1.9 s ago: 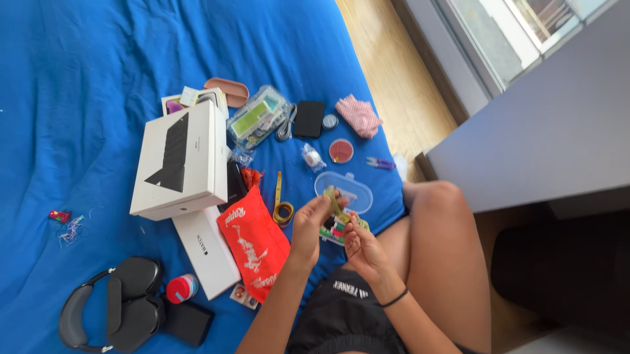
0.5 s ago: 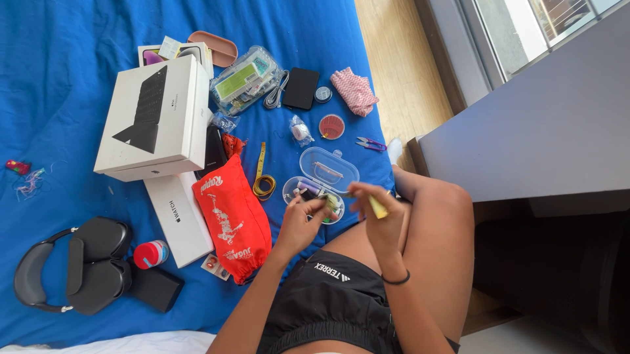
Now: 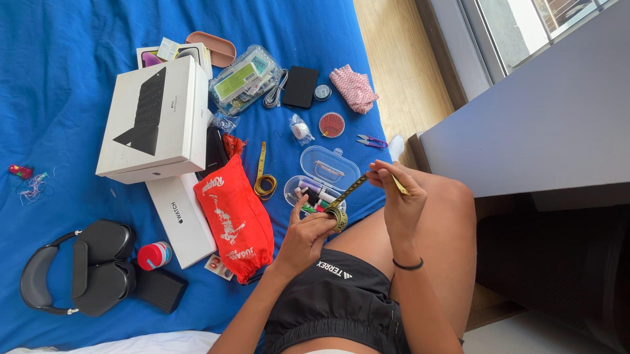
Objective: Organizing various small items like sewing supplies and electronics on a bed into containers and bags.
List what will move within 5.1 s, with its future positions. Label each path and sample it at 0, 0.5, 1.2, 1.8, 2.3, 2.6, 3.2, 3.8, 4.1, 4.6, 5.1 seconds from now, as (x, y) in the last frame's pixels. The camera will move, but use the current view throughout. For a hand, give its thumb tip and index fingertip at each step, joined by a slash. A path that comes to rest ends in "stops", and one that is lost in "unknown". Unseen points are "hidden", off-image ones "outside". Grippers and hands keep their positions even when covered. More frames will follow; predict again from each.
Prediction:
olive-yellow measuring tape: (336, 217) (314, 195) (316, 208) (295, 195) (291, 192) (297, 188) stops
yellow measuring tape: (266, 184) (266, 184) (266, 184) (266, 184) (262, 178) (265, 181) (301, 199) (312, 198) (314, 202) (304, 191) (301, 189)
left hand: (329, 229)/(335, 222) (306, 189)/(319, 185) (315, 219)/(320, 214) (284, 201)/(280, 192) (272, 188)/(267, 188) (270, 188)/(266, 189) (301, 202)/(308, 201) (314, 206)/(310, 190) (311, 202)/(306, 190) (292, 182)/(299, 169) (297, 186)/(302, 166)
right hand: (383, 170)/(377, 162) (322, 224)/(318, 212) (326, 218)/(321, 205) (301, 197)/(298, 182) (307, 200)/(303, 184) (301, 201)/(299, 187) (314, 200)/(306, 183) (322, 202)/(320, 183) (324, 202)/(318, 187) (302, 226)/(301, 212) (303, 235)/(304, 213)

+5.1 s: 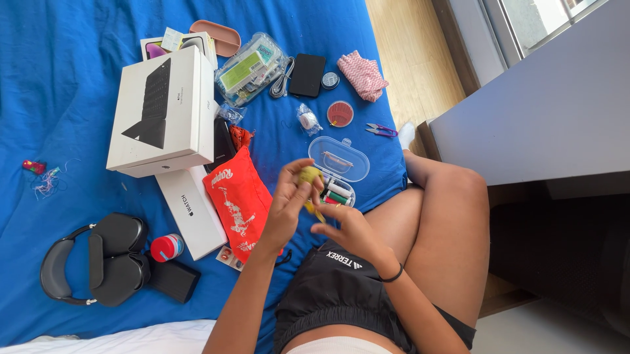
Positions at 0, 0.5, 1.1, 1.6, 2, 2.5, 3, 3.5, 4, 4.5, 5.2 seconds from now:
yellow measuring tape: (310, 185) (323, 197) (318, 189) (305, 187) (314, 196) (332, 202) (322, 198) (336, 208) (325, 195) (325, 188) (340, 203)
left hand: (307, 182)/(312, 161) (319, 197)/(329, 182) (312, 184)/(321, 167) (297, 177)/(305, 157) (305, 181)/(314, 162) (321, 196)/(334, 177) (316, 187)/(324, 170) (328, 214)/(331, 183) (322, 195)/(316, 164) (323, 191)/(330, 174) (343, 213)/(345, 179)
right hand: (313, 230)/(314, 208) (337, 199)/(332, 184) (310, 223)/(313, 217) (316, 240)/(318, 236) (326, 226)/(320, 209) (343, 200)/(335, 187) (330, 212)/(327, 185) (347, 199)/(344, 191) (328, 223)/(324, 212) (330, 229)/(326, 223) (350, 195)/(338, 192)

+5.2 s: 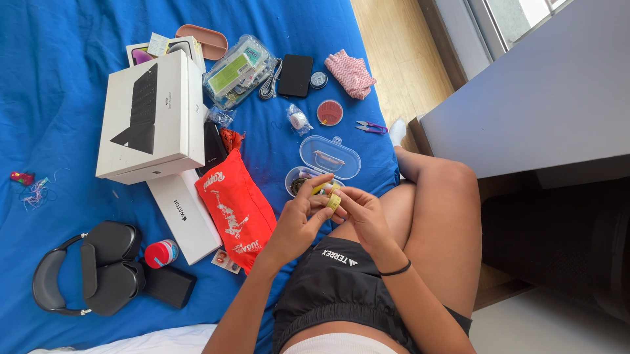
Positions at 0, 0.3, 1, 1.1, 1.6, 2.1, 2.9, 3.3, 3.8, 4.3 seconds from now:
yellow measuring tape: (332, 200) (340, 203) (321, 190) (319, 188) (333, 200) (336, 209) (337, 207) (337, 202) (329, 196) (305, 183)
left hand: (334, 210)/(335, 176) (334, 213)/(336, 175) (323, 191)/(322, 170) (322, 190)/(321, 168) (330, 209)/(330, 174) (334, 209)/(334, 173) (330, 206)/(334, 195) (335, 205)/(332, 191) (321, 200)/(320, 185) (297, 178)/(296, 167)
right hand: (342, 193)/(330, 190) (346, 194)/(339, 189) (328, 234)/(323, 225) (324, 238)/(315, 224) (353, 204)/(342, 195) (341, 209)/(335, 192) (349, 207)/(344, 193) (347, 201)/(345, 189) (334, 191)/(333, 179) (310, 180)/(310, 174)

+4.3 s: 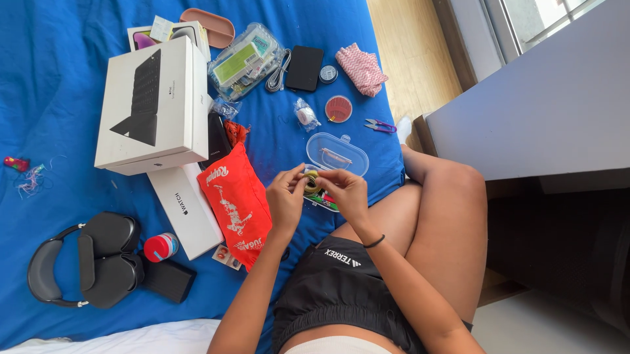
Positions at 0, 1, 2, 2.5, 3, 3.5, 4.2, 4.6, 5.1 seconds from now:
yellow measuring tape: (312, 181) (309, 182) (289, 183) stops
pink oval divided tray: (210, 27) (210, 27) (210, 27) (210, 27) (210, 27) (210, 27) (203, 42) (218, 37) (296, 77)
left hand: (306, 177)/(306, 166) (307, 190)/(302, 179) (294, 150)/(287, 142) (290, 148)/(278, 140) (278, 155)/(273, 138) (288, 143)/(277, 140) (285, 164)/(280, 155) (284, 164)/(277, 153) (274, 134)/(272, 137)
right hand: (319, 180)/(319, 173) (316, 190)/(316, 181) (300, 154)/(295, 139) (264, 140)/(260, 127) (234, 140)/(228, 123) (252, 134)/(250, 108) (216, 61)/(212, 31) (225, 30)/(227, 27) (317, 70)/(316, 67)

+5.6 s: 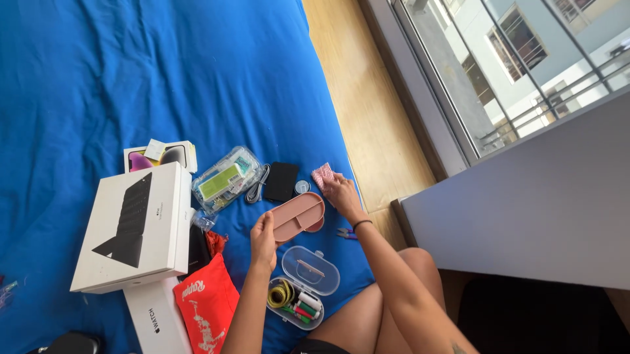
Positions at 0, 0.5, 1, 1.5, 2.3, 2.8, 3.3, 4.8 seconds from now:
pink oval divided tray: (295, 216) (379, 204) (413, 197) (405, 198) (400, 213) (406, 204) (407, 212) (290, 280)
pink checkered cloth: (324, 177) (366, 198) (410, 193) (435, 196) (435, 207) (419, 211) (436, 219) (336, 191)
left hand: (267, 211)/(279, 208) (351, 202)/(362, 196) (390, 194)/(399, 192) (392, 194)/(398, 188) (388, 204)/(394, 201) (386, 199)/(395, 201) (390, 202)/(397, 209) (267, 268)/(269, 265)
right hand: (327, 192)/(326, 175) (381, 215)/(375, 202) (409, 215)/(406, 199) (423, 214)/(429, 199) (442, 225)/(432, 208) (410, 231)/(415, 212) (443, 234)/(436, 217) (359, 242)/(363, 228)

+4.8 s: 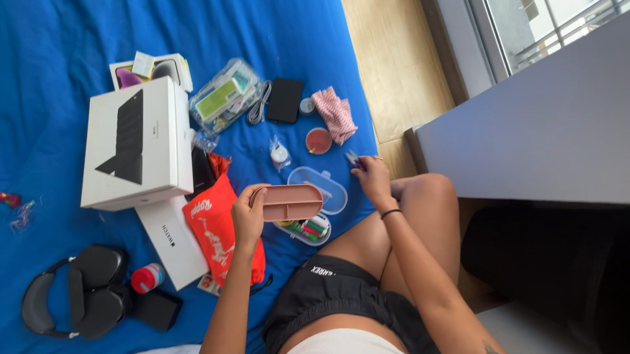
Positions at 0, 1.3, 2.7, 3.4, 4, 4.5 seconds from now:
pink oval divided tray: (286, 203) (302, 223) (284, 215) (265, 197) (267, 192) (271, 194)
purple thread snips: (353, 160) (341, 224) (342, 219) (296, 226) stops
round red pin container: (318, 141) (318, 141) (318, 141) (318, 141) (314, 148) (309, 223)
left hand: (262, 188)/(265, 186) (287, 202)/(284, 196) (269, 214)/(273, 211) (257, 200)/(258, 198) (259, 196)/(259, 194) (263, 198)/(263, 196)
right hand: (356, 170)/(361, 156) (325, 226)/(337, 225) (348, 217)/(348, 203) (329, 170)/(326, 164) (320, 149)/(320, 144) (305, 218)/(305, 216)

